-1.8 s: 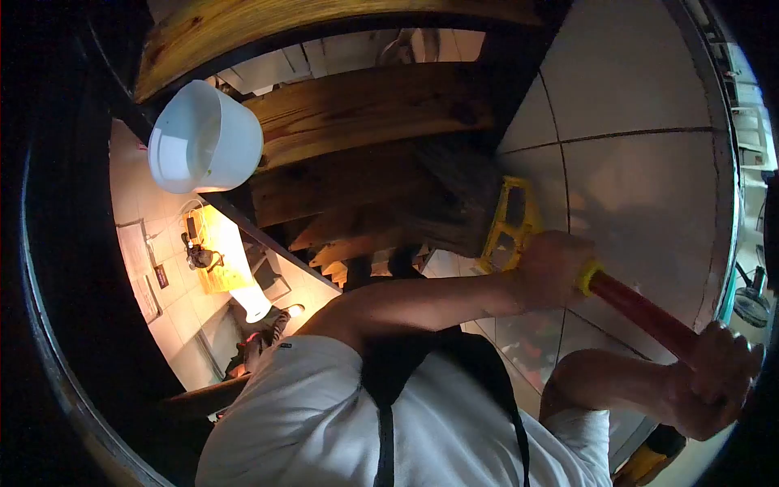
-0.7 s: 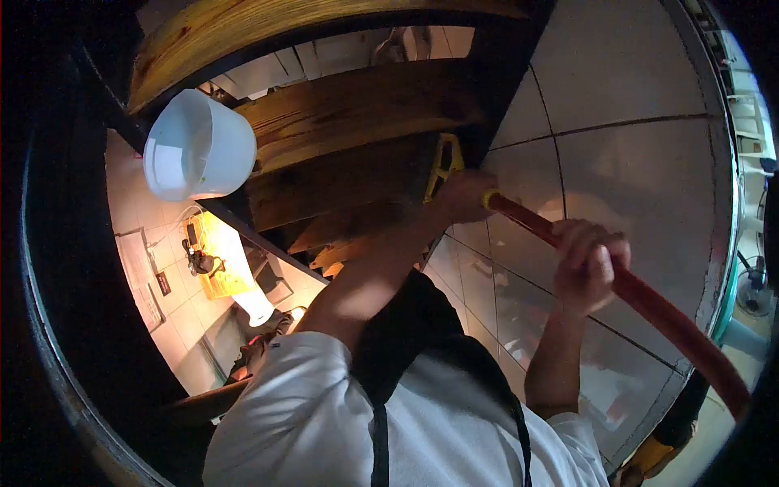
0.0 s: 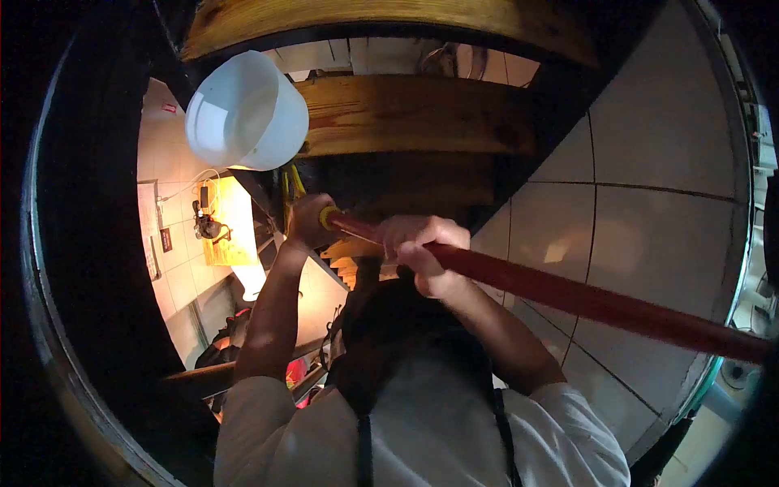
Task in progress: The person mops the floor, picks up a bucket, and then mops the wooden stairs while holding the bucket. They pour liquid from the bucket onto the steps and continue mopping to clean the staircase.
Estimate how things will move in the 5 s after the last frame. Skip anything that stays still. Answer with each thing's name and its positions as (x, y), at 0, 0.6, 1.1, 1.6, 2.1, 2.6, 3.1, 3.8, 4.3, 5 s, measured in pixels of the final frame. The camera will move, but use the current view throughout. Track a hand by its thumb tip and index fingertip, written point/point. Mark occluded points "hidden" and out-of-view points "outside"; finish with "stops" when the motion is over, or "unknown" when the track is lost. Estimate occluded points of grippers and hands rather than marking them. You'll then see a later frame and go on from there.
mop with red handle and yellow head clamp: (340, 222) (547, 209) (392, 220) (393, 223) (479, 214) (478, 224) (509, 254) (501, 309) (503, 368) (509, 361)
left hand: (350, 224)/(333, 210) (538, 223)/(536, 204) (401, 232)/(393, 213) (408, 228)/(394, 210) (483, 231)/(490, 210) (489, 236)/(493, 212) (509, 245)/(510, 224) (505, 291)/(507, 275) (508, 367)/(515, 349) (511, 348)/(522, 335)
right hand: (399, 245)/(405, 253) (644, 238)/(637, 248) (454, 269)/(467, 268) (471, 257)/(477, 266) (582, 237)/(571, 254) (599, 284)/(572, 281) (625, 330)/(603, 326) (588, 406)/(573, 388) (566, 442)/(560, 428) (549, 473)/(548, 467)

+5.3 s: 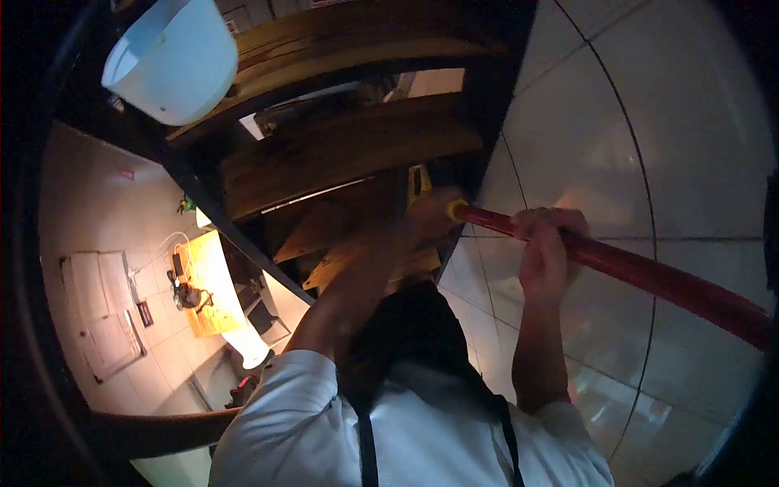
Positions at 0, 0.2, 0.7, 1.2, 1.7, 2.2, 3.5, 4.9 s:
mop with red handle and yellow head clamp: (466, 213) (467, 210) (310, 249) (464, 190) (389, 220) (404, 203) (468, 194) (465, 259)
left hand: (466, 219)/(462, 205) (465, 218)/(462, 202) (329, 254)/(317, 235) (470, 202)/(461, 189) (389, 234)/(382, 210) (414, 214)/(398, 197) (479, 201)/(464, 188) (471, 272)/(459, 240)
right hand: (554, 228)/(550, 228) (602, 236)/(585, 233) (381, 274)/(386, 272) (545, 180)/(546, 188) (487, 223)/(484, 223) (491, 188)/(496, 199) (551, 174)/(548, 184) (648, 292)/(642, 290)

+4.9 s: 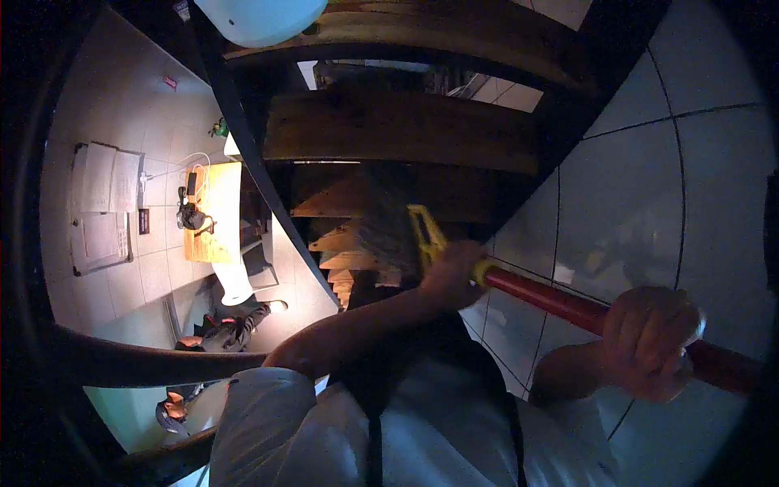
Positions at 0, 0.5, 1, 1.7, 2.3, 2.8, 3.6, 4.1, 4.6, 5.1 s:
mop with red handle and yellow head clamp: (495, 278) (580, 347) (574, 379) (602, 404) (584, 379) (555, 320) (491, 264) (486, 260) (459, 269) (469, 283)
small translucent white plastic bucket: (260, 18) outside outside (352, 197) (323, 195) (325, 194) (321, 190) (318, 184) (321, 182) (341, 246)
left hand: (487, 290)/(487, 255) outside outside/(222, 2) (337, 260)/(322, 261) (326, 234)/(315, 233) (329, 233)/(318, 228) (324, 230)/(314, 224) (324, 220)/(315, 215) (324, 223)/(316, 217) (340, 288)/(332, 289)
right hand: (663, 371)/(657, 366) (664, 412)/(655, 407) (656, 451)/(644, 447) unknown

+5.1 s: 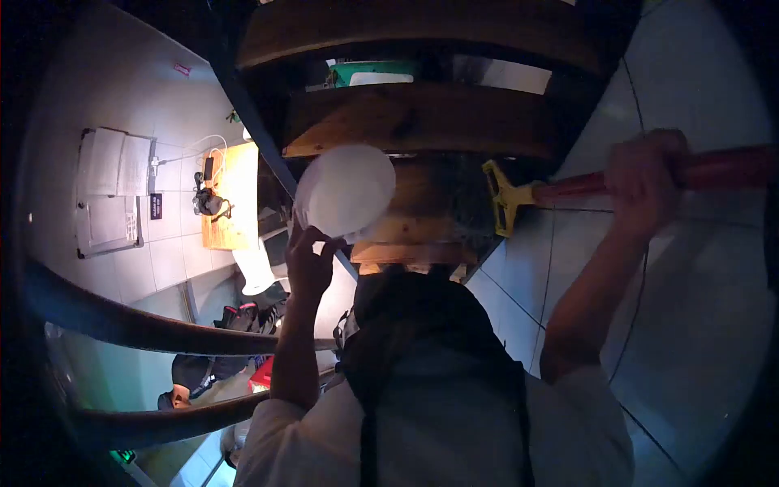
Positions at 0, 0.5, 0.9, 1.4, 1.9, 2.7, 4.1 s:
mop with red handle and yellow head clamp: (543, 192) (566, 200) (577, 201) (577, 209) (585, 211) (589, 216) (549, 236)
small translucent white plastic bucket: (346, 191) (389, 202) (392, 209) (391, 215) (394, 218) (393, 219) (294, 118)
left hand: (337, 243)/(324, 242) (379, 232)/(370, 225) (387, 237)/(376, 229) (389, 237)/(378, 228) (393, 235)/(382, 227) (397, 230)/(382, 220) (311, 150)/(283, 147)
right hand: (653, 156)/(655, 154) (648, 163)/(650, 160) (655, 167)/(654, 162) (645, 178)/(648, 172) (648, 183)/(647, 175) (650, 195)/(650, 183) (647, 232)/(649, 228)

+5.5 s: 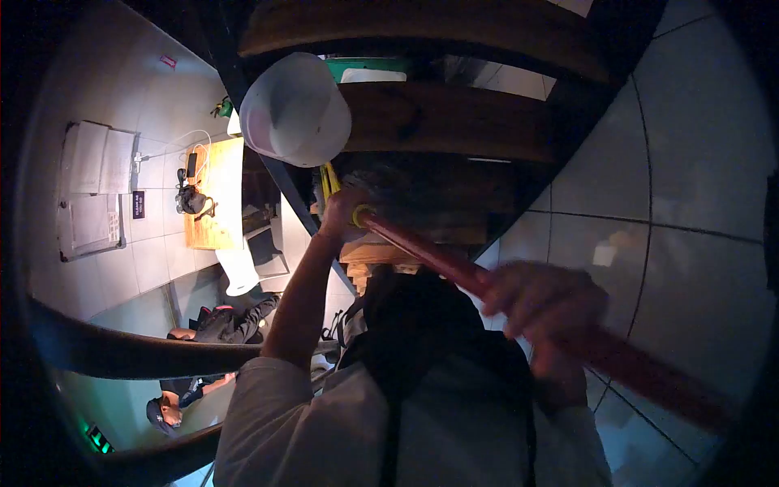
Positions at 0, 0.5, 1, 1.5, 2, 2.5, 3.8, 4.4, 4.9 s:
mop with red handle and yellow head clamp: (372, 223) (465, 194) (564, 202) (453, 195) (391, 186) (560, 192) (508, 190) (505, 201) (358, 200)
left hand: (384, 228)/(381, 201) (465, 213)/(460, 186) (551, 220)/(549, 204) (448, 221)/(449, 192) (398, 203)/(387, 180) (553, 211)/(549, 191) (515, 205)/(504, 182) (503, 217)/(500, 196) (371, 208)/(361, 184)
right hand: (537, 380)/(530, 335) (691, 274)/(666, 288) (721, 288)/(727, 262) (676, 255)/(656, 274) (601, 174)/(590, 224) (683, 234)/(675, 249) (552, 178)/(552, 194) (557, 200)/(556, 212) (365, 194)/(367, 199)

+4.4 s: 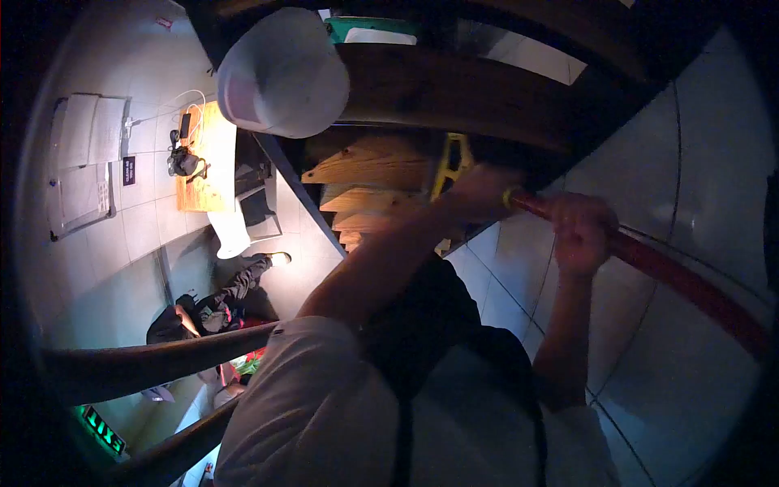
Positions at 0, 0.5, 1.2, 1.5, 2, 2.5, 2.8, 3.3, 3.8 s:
mop with red handle and yellow head clamp: (521, 200) (351, 183) (581, 205) (583, 208) (554, 195) (551, 196) (557, 207) (573, 232) (556, 287)
left hand: (514, 212)/(513, 188) (366, 188)/(357, 160) (575, 213)/(572, 191) (573, 215)/(569, 192) (557, 217)/(561, 194) (551, 213)/(556, 190) (555, 217)/(560, 189) (567, 230)/(571, 207) (549, 268)/(552, 251)
right hand: (583, 217)/(579, 228) (359, 183)/(360, 189) (628, 209)/(624, 218) (640, 217)/(636, 228) (595, 196)/(596, 207) (593, 195)/(594, 208) (616, 231)/(609, 221) (637, 258)/(627, 267) (599, 354)/(594, 352)

